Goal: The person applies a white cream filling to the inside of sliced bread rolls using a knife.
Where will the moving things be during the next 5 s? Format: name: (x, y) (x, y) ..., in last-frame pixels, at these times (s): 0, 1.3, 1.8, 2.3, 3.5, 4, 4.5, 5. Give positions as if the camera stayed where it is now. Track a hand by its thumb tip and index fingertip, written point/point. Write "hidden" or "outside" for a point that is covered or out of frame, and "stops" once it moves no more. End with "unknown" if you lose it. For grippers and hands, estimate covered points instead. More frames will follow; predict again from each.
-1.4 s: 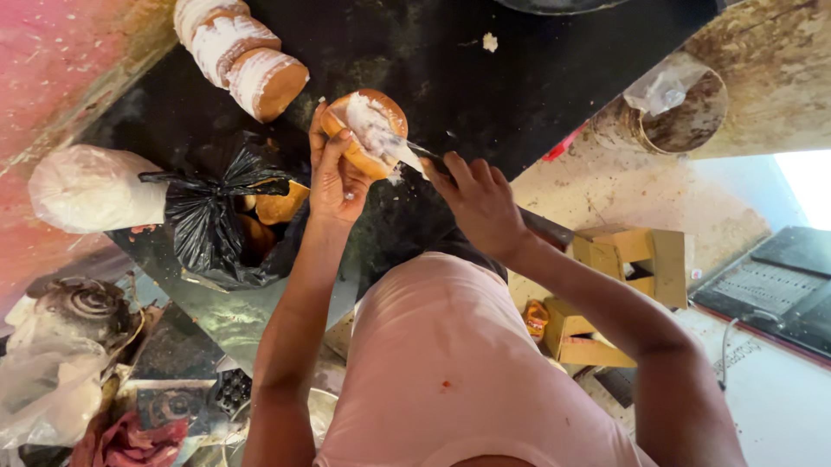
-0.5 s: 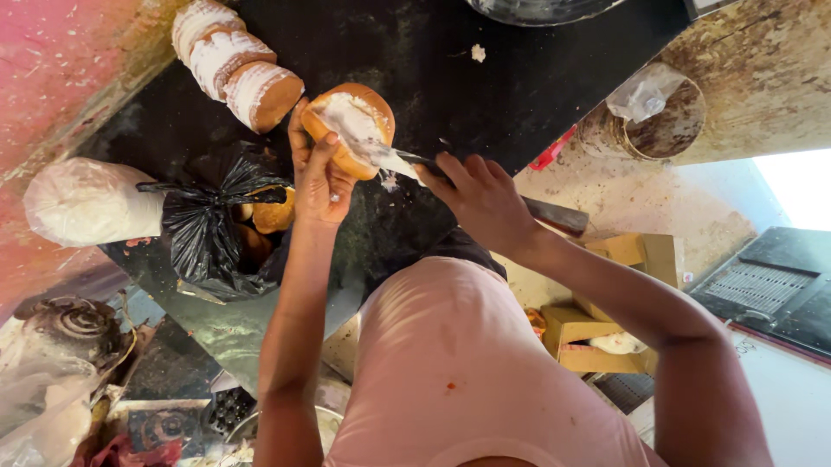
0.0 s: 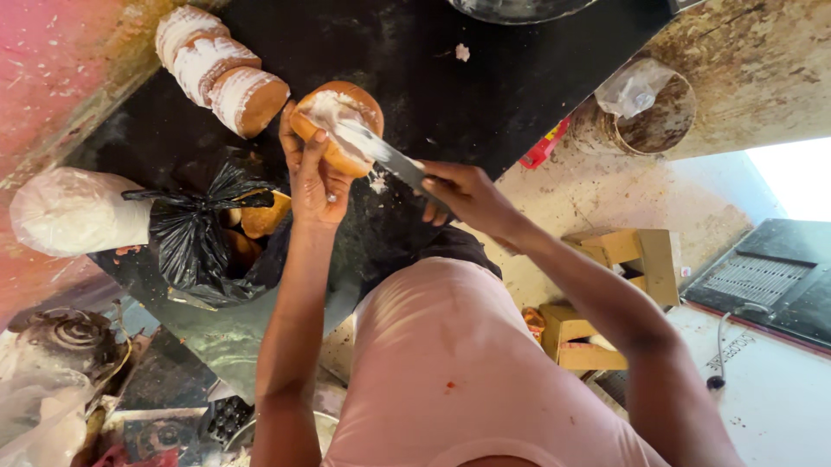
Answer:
long knife with wooden handle: (428, 183) (526, 90) hidden hidden (448, 140) (437, 135) (451, 140) (432, 169)
sliced bread roll: (338, 127) (366, 143) (344, 145) (353, 150) (354, 185) (352, 191) (343, 172) (303, 154)
left hand: (322, 139)/(291, 106) (351, 148)/(349, 130) (315, 139)/(329, 124) (328, 151)/(331, 132) (336, 182)/(359, 149) (339, 183)/(358, 159) (319, 171)/(335, 139) (293, 161)/(283, 131)
right hand: (428, 184)/(414, 164) (512, 72)/(514, 53) unknown

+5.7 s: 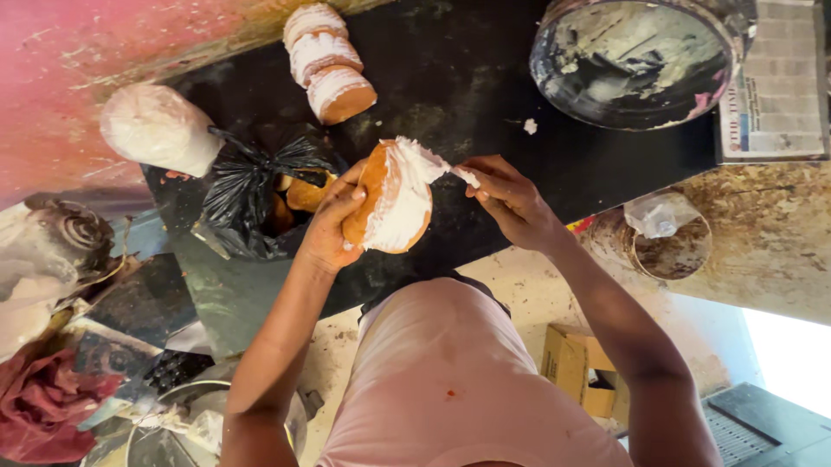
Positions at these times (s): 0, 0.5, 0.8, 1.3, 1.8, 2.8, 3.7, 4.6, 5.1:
long knife with wooden handle: (483, 185) (467, 167) (471, 176) (477, 185) (451, 234) (460, 200) (508, 191) (509, 179) (516, 198)
sliced bread roll: (391, 196) (380, 202) (384, 191) (383, 165) (368, 133) (360, 154) (378, 123) (355, 121) (355, 121)
sliced bread roll: (309, 192) (309, 192) (309, 192) (309, 192) (309, 192) (309, 192) (309, 192) (291, 185) (292, 169)
left hand: (361, 193)/(387, 160) (352, 199)/(369, 159) (362, 187)/(377, 153) (354, 169)/(368, 132) (342, 144)/(344, 110) (333, 152)/(342, 123) (378, 136)/(356, 125) (314, 199)/(291, 181) (311, 171)/(273, 160)
right hand: (476, 192)/(457, 174) (467, 184)/(447, 168) (468, 190)/(445, 169) (478, 197)/(458, 174) (450, 239)/(436, 227) (466, 208)/(440, 190) (515, 201)/(501, 183) (514, 183)/(498, 170) (523, 204)/(510, 184)

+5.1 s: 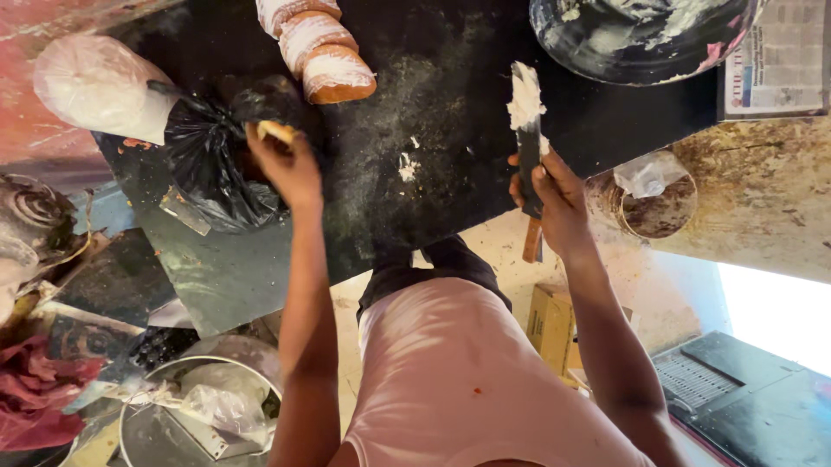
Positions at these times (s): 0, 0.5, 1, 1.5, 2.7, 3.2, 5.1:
long knife with wooden handle: (530, 161) (500, 149) (493, 147) (529, 115) (557, 80) (556, 98) hidden
sliced bread roll: (275, 132) (237, 202) (285, 168) (488, 133) (546, 113) (523, 107) (515, 72)
left hand: (298, 135)/(253, 123) (246, 209)/(230, 192) (257, 183)/(218, 141) (470, 129)/(437, 86) (498, 140)/(487, 62) (489, 99)/(482, 80) (475, 68)/(468, 57)
right hand: (538, 168)/(523, 146) (508, 158)/(494, 134) (475, 175)/(498, 102) (489, 151)/(547, 59) (507, 115)/(581, 32) (528, 104)/(585, 47) unknown

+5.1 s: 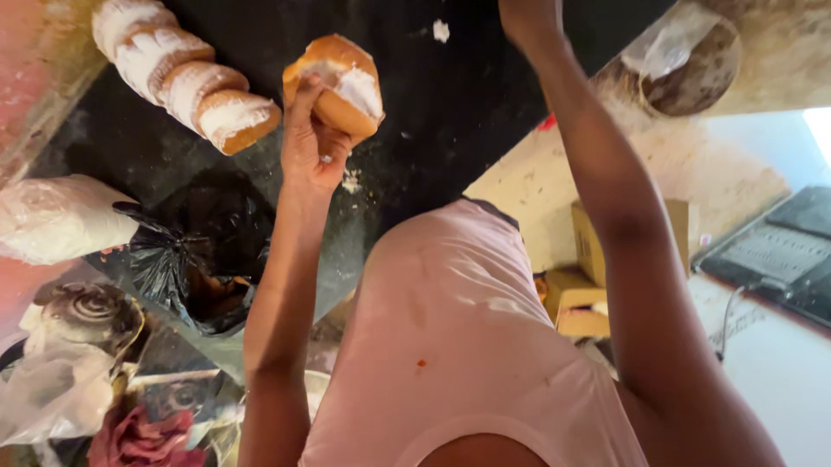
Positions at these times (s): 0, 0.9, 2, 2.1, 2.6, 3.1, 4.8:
long knife with wooden handle: hidden (489, 46) (390, 158) (406, 159) (486, 72) (403, 128) (420, 124)
sliced bread roll: (336, 87) (315, 96) (287, 124) (280, 126) (259, 136) (242, 178) (298, 149)
left hand: (312, 88)/(312, 70) (297, 98)/(269, 66) (263, 133)/(250, 100) (254, 134)/(245, 106) (230, 147)/(232, 119) (219, 183)/(198, 160) (269, 155)/(277, 128)

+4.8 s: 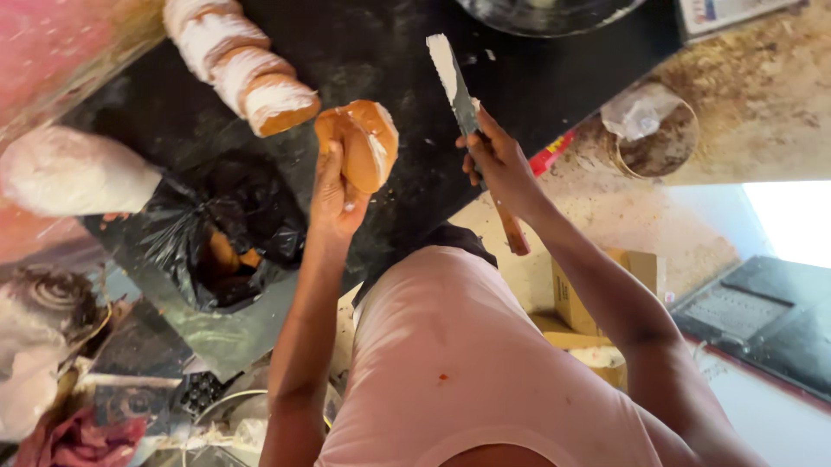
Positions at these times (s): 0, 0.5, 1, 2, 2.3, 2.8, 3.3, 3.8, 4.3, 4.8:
long knife with wooden handle: (475, 137) hidden hidden (533, 75) (528, 41) (444, 136) (409, 154) (387, 158) (396, 174) (480, 120)
sliced bread roll: (360, 144) (371, 125) (358, 118) (365, 116) (365, 108) (365, 155) (303, 214) (305, 217) (291, 179) (309, 138)
left hand: (335, 144)/(342, 122) (357, 128)/(356, 109) (334, 121)/(335, 96) (345, 113)/(342, 87) (342, 109)/(341, 79) (334, 152)/(352, 129) (280, 210)/(295, 170) (280, 204)/(297, 176) (269, 190)/(275, 156) (293, 151)/(292, 122)

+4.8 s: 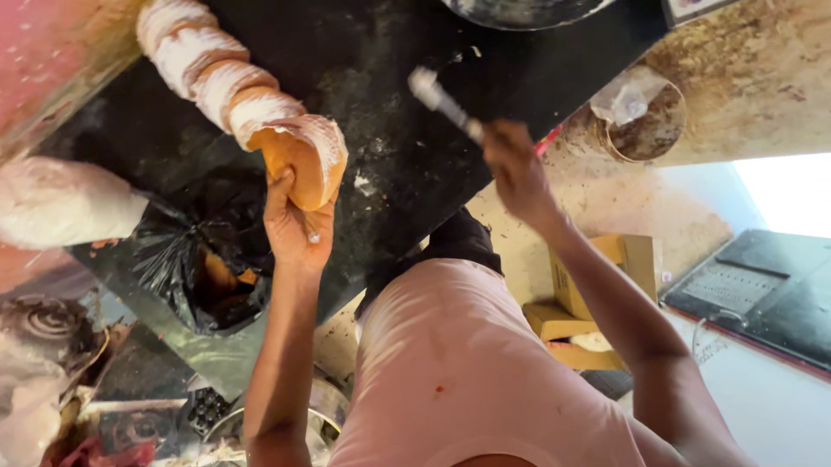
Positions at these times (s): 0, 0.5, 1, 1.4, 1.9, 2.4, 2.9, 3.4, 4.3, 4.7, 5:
long knife with wooden handle: (478, 132) (465, 133) (451, 133) (439, 133) (438, 165) (415, 151) (421, 165) (418, 214) (372, 135) (407, 160) (428, 197)
sliced bread roll: (304, 158) (338, 133) (340, 139) (340, 168) (328, 202) (334, 204) (320, 189) (287, 166) (298, 201) (292, 192) (280, 182)
left hand: (288, 173)/(286, 142) (324, 153)/(311, 119) (319, 153)/(317, 125) (303, 176)/(324, 144) (301, 210)/(319, 162) (310, 204)/(319, 168) (296, 203)/(297, 164) (272, 178)/(266, 141) (272, 213)/(275, 162) (266, 194)/(263, 156) (250, 188)/(249, 160)
right hand: (500, 154)/(483, 143) (493, 22)/(495, 19) (511, 17)/(509, 9) (456, 153)/(437, 136) (452, 174)/(426, 163) (435, 165)/(404, 155) (446, 172)/(413, 164) (438, 226)/(397, 208) (391, 148)/(365, 137) (419, 172)/(380, 167) (437, 203)/(394, 205)

